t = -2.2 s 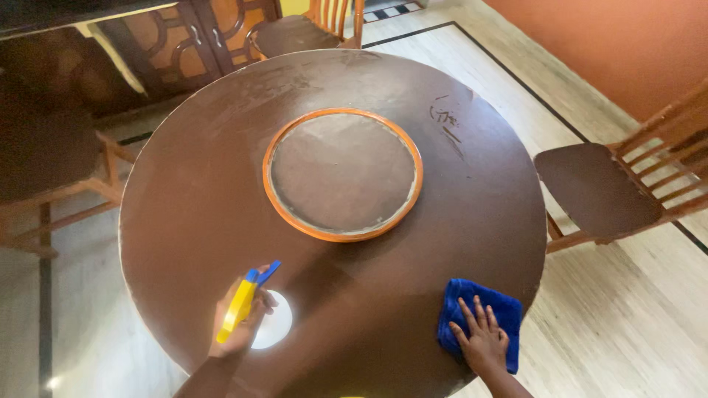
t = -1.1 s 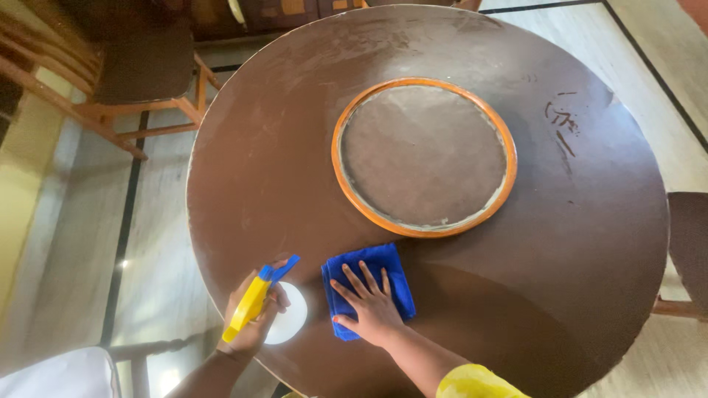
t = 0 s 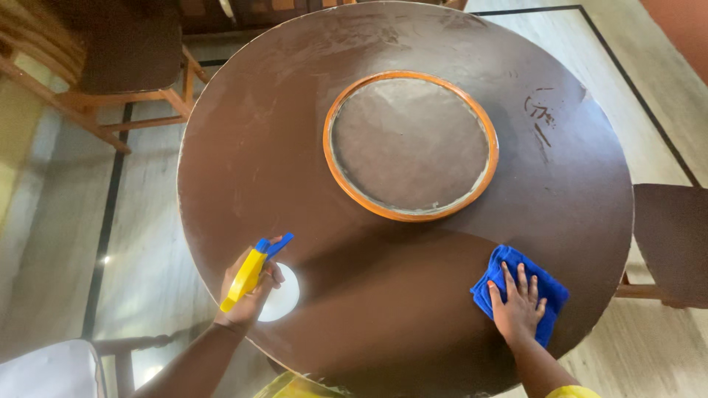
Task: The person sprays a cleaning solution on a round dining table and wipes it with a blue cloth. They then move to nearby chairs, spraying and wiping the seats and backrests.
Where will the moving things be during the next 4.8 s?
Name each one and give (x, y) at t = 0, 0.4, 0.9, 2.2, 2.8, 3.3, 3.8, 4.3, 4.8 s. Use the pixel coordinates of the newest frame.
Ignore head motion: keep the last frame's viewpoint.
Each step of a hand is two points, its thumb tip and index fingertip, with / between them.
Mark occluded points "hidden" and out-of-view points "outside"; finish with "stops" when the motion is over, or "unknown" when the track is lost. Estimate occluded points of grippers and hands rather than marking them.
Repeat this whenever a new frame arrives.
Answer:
white spray bottle with yellow and blue trigger: (263, 284) (273, 302) (304, 303) (308, 330) (333, 323) (320, 341) (326, 329) (338, 319) (392, 348)
folded blue cloth: (520, 296) (510, 355) (474, 381) (548, 300) (530, 287) (514, 352) (515, 348) (552, 297) (582, 257)
left hand: (269, 279)/(276, 248) (284, 291)/(292, 258) (315, 290)/(316, 286) (303, 316)/(300, 286) (335, 310)/(331, 275) (326, 325)/(328, 290) (333, 314)/(337, 280) (335, 310)/(333, 278) (385, 334)/(391, 325)
right hand: (489, 285)/(507, 263) (475, 338)/(502, 318) (439, 377)/(463, 353) (521, 292)/(536, 271) (498, 294)/(512, 267) (475, 355)/(503, 327) (489, 331)/(514, 312) (525, 286)/(545, 266) (555, 255)/(565, 231)

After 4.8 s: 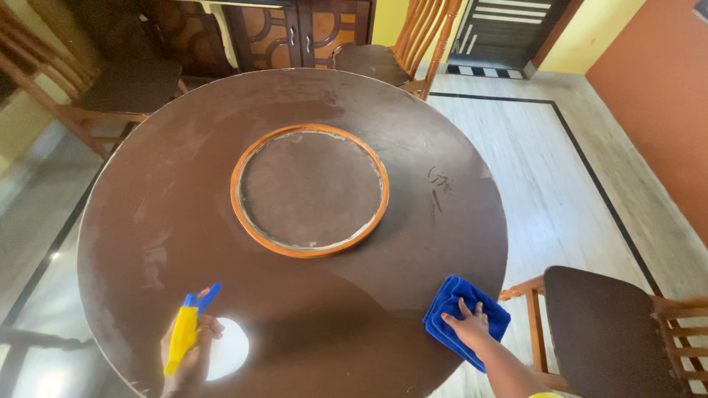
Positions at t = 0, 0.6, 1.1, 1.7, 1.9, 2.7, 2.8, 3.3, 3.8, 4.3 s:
white spray bottle with yellow and blue trigger: (206, 342) (207, 349) (209, 356) (228, 349) (234, 346) (247, 369) (246, 369) (249, 372) (251, 379) (262, 375)
folded blue cloth: (467, 321) (404, 315) (387, 359) (436, 324) (456, 299) (457, 264) (445, 268) (367, 311) (387, 313) (456, 260)
left hand: (205, 328)/(213, 321) (210, 334)/(212, 307) (220, 336)/(226, 311) (235, 332)/(231, 303) (236, 331)/(233, 310) (243, 355)/(243, 337) (243, 355)/(236, 331) (257, 354)/(246, 328) (257, 359)/(246, 332) (254, 361)/(258, 355)
right hand: (438, 313)/(460, 293) (376, 331)/(390, 297) (362, 384)/(372, 342) (416, 334)/(428, 305) (437, 307)/(446, 279) (438, 277)/(441, 250) (429, 283)/(430, 256) (365, 338)/(347, 310) (386, 337)/(370, 306) (450, 276)/(443, 250)

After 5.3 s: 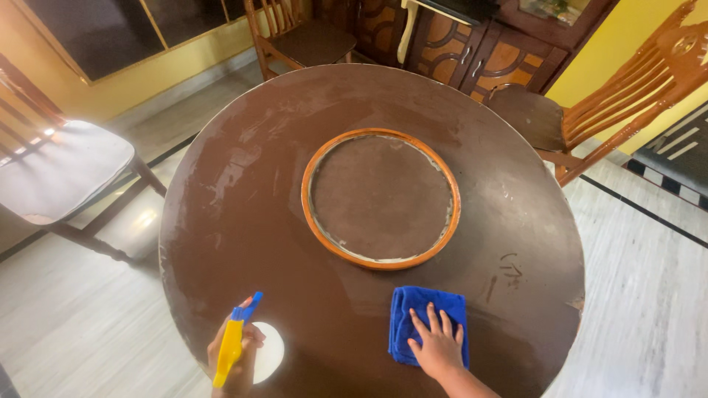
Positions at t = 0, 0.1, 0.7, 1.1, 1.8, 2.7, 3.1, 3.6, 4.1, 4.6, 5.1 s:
white spray bottle with yellow and blue trigger: (248, 347) (248, 349) (255, 348) (250, 349) (314, 359) (345, 360) (366, 353) (380, 350) (405, 367) (419, 388) (427, 377)
folded blue cloth: (428, 326) (406, 323) (338, 305) (375, 308) (540, 312) (494, 352) (502, 343) (537, 295) (547, 263) (497, 289) (506, 307)
left hand: (248, 337)/(240, 307) (251, 337)/(246, 308) (259, 337)/(259, 310) (243, 352)/(245, 310) (310, 347)/(317, 336) (351, 345)/(341, 316) (373, 339)/(366, 314) (374, 344)/(363, 318) (398, 358)/(393, 338) (414, 372)/(398, 346) (421, 371)/(411, 336)
right hand: (411, 344)/(413, 312) (388, 340)/(388, 308) (325, 333)/(319, 300) (366, 329)/(359, 299) (523, 326)/(526, 299) (470, 377)/(477, 337) (473, 355)/(492, 325) (511, 302)/(528, 280) (523, 275)/(532, 250) (487, 315)/(475, 280) (496, 333)/(490, 296)

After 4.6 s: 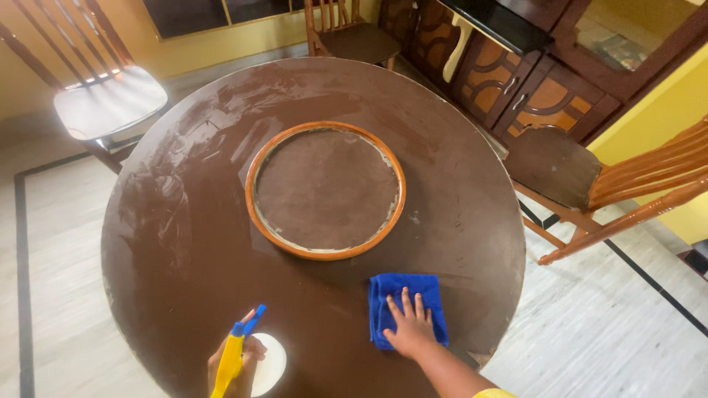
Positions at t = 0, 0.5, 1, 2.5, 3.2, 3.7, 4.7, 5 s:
white spray bottle with yellow and blue trigger: (250, 359) (261, 352) (260, 341) (280, 369) (309, 348) (320, 366) (348, 338) (360, 321)
folded blue cloth: (407, 311) (407, 332) (474, 303) (377, 301) (475, 278) (478, 244) (448, 273) (467, 260)
left hand: (253, 344)/(251, 316) (259, 345)/(266, 311) (260, 330)/(259, 311) (276, 365)/(272, 333) (295, 337)/(294, 316) (314, 352)/(310, 346) (347, 329)/(340, 302) (357, 314)/(347, 287)
right hand: (385, 332)/(390, 295) (385, 352)/(396, 315) (451, 315)/(467, 286) (380, 331)/(359, 303) (464, 300)/(462, 268) (468, 264)/(465, 236) (450, 301)/(433, 272) (463, 284)/(453, 254)

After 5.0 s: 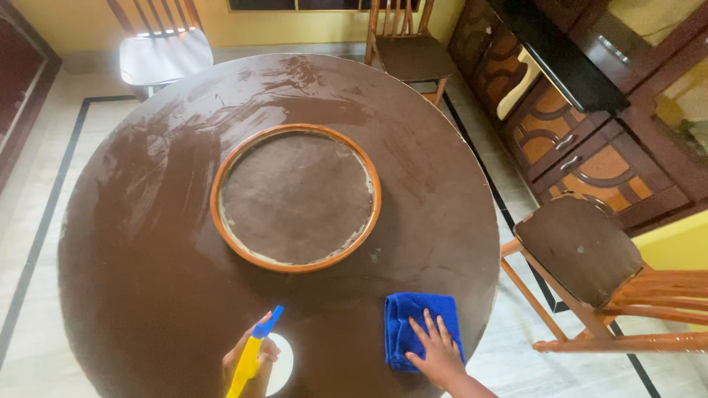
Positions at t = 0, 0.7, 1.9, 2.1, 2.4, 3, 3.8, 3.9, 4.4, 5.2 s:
white spray bottle with yellow and blue trigger: (263, 360) (256, 366) outside outside outside outside outside outside outside outside
folded blue cloth: (424, 331) (457, 270) (396, 292) (404, 285) (404, 284) (388, 259) (306, 331) (288, 349) (225, 366) outside
left hand: (265, 351)/(266, 319) (252, 361)/(242, 332) (309, 380)/(271, 361) (315, 381)/(277, 357) (317, 386)/(284, 362) outside/(245, 380) outside outside outside outside
right hand: (408, 356)/(412, 318) (441, 289)/(448, 258) (404, 331)/(380, 301) (407, 312)/(388, 289) (402, 316)/(388, 287) (395, 272)/(393, 261) (318, 321)/(307, 315) (301, 335)/(287, 331) (230, 356)/(224, 350) outside

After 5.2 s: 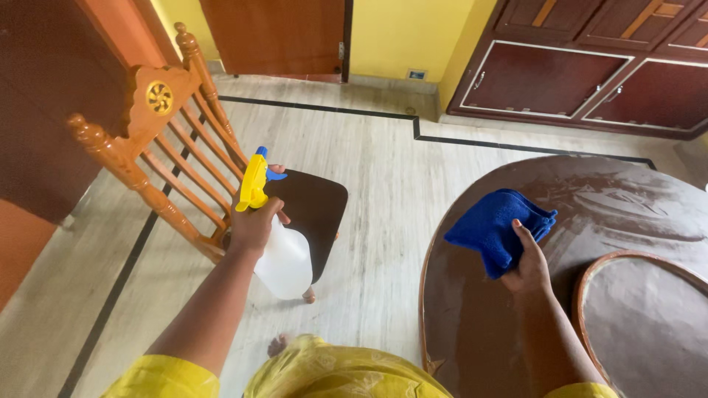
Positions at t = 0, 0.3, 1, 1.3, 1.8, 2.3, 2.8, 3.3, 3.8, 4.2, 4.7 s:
white spray bottle with yellow and blue trigger: (274, 237) (231, 246) (163, 238) (167, 237) (236, 250) (273, 250) (279, 251) (245, 213) (241, 204) (248, 209) (250, 210)
folded blue cloth: (500, 230) (461, 208) (382, 187) (358, 190) (355, 189) (357, 192) (356, 195) (340, 191) (305, 208) (301, 211) (280, 179)
left hand: (280, 204)/(278, 175) (233, 211)/(228, 179) (173, 207)/(164, 178) (177, 210)/(171, 186) (244, 226)/(240, 219) (279, 237)/(275, 237) (284, 243)/(279, 249) (247, 209)/(243, 195) (249, 202)/(239, 188) (255, 206)/(247, 201) (257, 205)/(250, 201)
right hand: (517, 224)/(508, 219) (479, 203)/(470, 194) (392, 184)/(393, 177) (365, 183)/(367, 182) (359, 182)/(358, 183) (359, 185)/(362, 189) (358, 187)/(362, 192) (340, 198)/(342, 190) (306, 218)/(299, 204) (290, 227)/(282, 214) (270, 193)/(260, 183)

